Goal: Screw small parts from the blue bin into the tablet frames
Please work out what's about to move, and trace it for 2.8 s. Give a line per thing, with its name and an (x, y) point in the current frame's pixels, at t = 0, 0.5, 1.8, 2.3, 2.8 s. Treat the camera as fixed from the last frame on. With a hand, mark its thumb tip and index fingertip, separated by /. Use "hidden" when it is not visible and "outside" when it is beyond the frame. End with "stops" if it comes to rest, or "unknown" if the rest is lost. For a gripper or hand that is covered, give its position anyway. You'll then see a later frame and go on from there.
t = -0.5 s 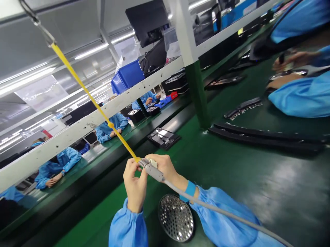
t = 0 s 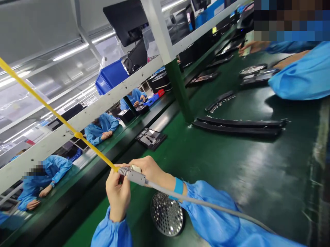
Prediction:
cream electric screwdriver: (135, 170) (143, 153) (141, 164) (147, 173) (150, 166)
open black tablet frame: (151, 139) (151, 139) (151, 139) (137, 154) (120, 173)
left hand: (128, 170)/(130, 170) (125, 211)/(126, 216) unknown
right hand: (129, 177)/(127, 173) (133, 158)/(137, 157) (133, 166)/(131, 165) (132, 174)/(125, 168) (134, 161)/(132, 160)

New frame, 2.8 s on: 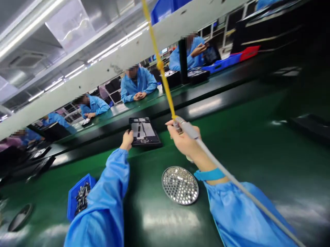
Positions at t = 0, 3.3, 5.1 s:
cream electric screwdriver: (185, 139) (107, 237) hidden
open black tablet frame: (144, 132) (108, 213) (149, 203)
left hand: (134, 129)/(133, 128) (99, 188)/(105, 185) (159, 220)/(166, 229)
right hand: (167, 126)/(164, 125) (108, 240)/(109, 225) unknown

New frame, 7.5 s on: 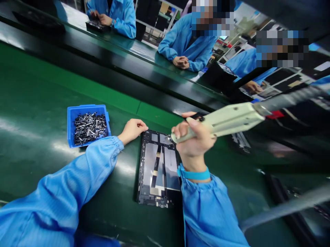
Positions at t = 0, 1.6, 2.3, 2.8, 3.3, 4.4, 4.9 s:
cream electric screwdriver: (219, 123) (227, 120) (261, 155) (282, 177) (251, 166) (271, 176) (263, 166)
open black tablet frame: (160, 169) (160, 169) (143, 101) (105, 78) stops
left hand: (147, 128)/(146, 130) (148, 134)/(149, 132) (144, 125)/(150, 122) (150, 126)/(150, 124) (156, 131)/(155, 129) (171, 123)/(169, 122) unknown
right hand: (190, 117)/(185, 117) (193, 108)/(191, 112) unknown

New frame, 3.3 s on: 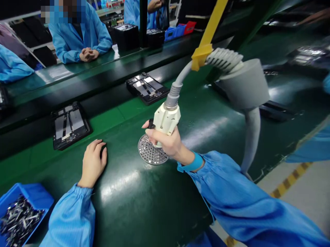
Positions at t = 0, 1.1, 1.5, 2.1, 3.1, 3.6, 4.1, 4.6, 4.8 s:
cream electric screwdriver: (165, 123) (173, 126) (161, 124) (179, 118) outside outside outside outside outside
open black tablet frame: (147, 88) (147, 88) (147, 88) (108, 106) (122, 185) stops
left hand: (105, 149)/(106, 145) (114, 126)/(114, 127) unknown
right hand: (145, 131)/(144, 128) (153, 135)/(146, 132) (144, 134)/(146, 134) (157, 129)/(149, 126) outside/(113, 237) outside/(115, 241) outside/(108, 234) outside/(116, 238) outside/(112, 239)

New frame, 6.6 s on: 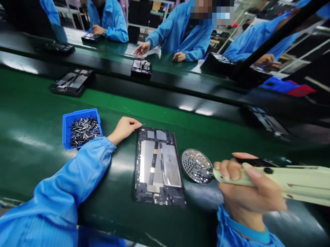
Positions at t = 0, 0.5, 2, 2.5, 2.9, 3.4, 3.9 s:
cream electric screwdriver: (278, 181) (207, 122) hidden hidden hidden (270, 163) (294, 185)
open black tablet frame: (159, 165) (159, 165) (157, 154) (156, 106) (152, 91) (156, 87) (156, 87)
left hand: (140, 125)/(140, 127) (141, 126)/(143, 129) (157, 163)/(160, 156) (147, 124)/(151, 116) (141, 114)/(143, 112) (160, 125)/(156, 128) (162, 132)/(155, 134)
right hand: (245, 165)/(237, 157) (177, 122)/(174, 120) unknown

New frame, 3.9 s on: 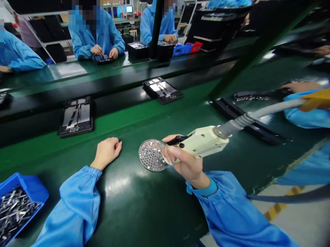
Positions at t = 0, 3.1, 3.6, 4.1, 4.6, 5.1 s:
cream electric screwdriver: (197, 145) hidden (162, 172) (184, 166) (199, 173) (148, 246)
open black tablet frame: (162, 89) (162, 89) (144, 94) (131, 98) (111, 176) (116, 186)
left hand: (119, 143)/(115, 149) (119, 140)/(114, 146) (135, 106)/(131, 103) (123, 86)/(120, 87) (99, 179)/(89, 166) (24, 191)/(25, 192)

